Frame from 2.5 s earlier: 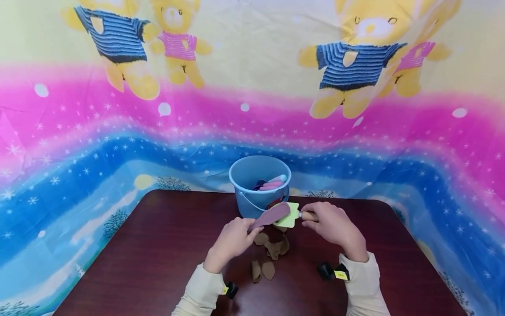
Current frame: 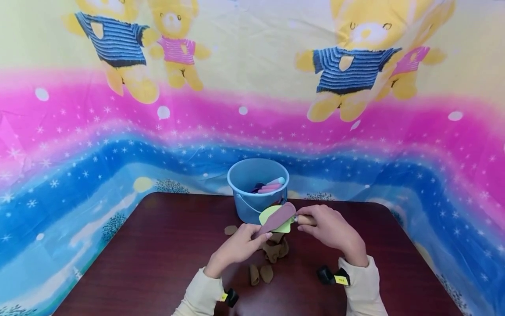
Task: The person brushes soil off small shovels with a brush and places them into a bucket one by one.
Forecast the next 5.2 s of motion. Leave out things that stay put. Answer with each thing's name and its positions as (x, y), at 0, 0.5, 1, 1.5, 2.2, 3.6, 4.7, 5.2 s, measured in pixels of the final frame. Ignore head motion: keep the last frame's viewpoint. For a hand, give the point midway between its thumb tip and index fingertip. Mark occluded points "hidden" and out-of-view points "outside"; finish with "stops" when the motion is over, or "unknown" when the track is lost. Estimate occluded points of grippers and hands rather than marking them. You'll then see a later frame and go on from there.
light green small shovel with wooden handle: (286, 225) (290, 219) (291, 217) (293, 217) (294, 212) (267, 172) (257, 189) (253, 188)
mauve pink brush: (276, 219) (271, 220) (261, 215) (255, 214) (248, 215) (250, 220) (257, 233) (251, 237)
left hand: (272, 242) (265, 242) (254, 238) (248, 234) (241, 233) (243, 237) (246, 249) (242, 251)
right hand: (297, 224) (302, 223) (305, 221) (308, 221) (310, 219) (276, 174) (262, 189) (260, 190)

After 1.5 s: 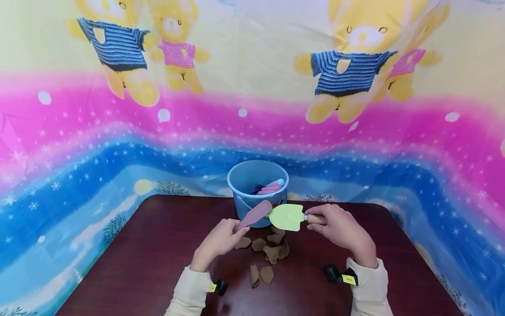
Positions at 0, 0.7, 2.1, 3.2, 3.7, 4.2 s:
light green small shovel with wooden handle: (293, 218) (294, 213) (267, 173) (257, 191) (253, 189) (252, 190)
mauve pink brush: (255, 215) (248, 216) (250, 221) (257, 234) (251, 238) (250, 240)
left hand: (248, 235) (241, 234) (243, 238) (246, 250) (242, 253) (241, 258)
right hand: (307, 222) (309, 220) (275, 175) (262, 190) (260, 192) (257, 194)

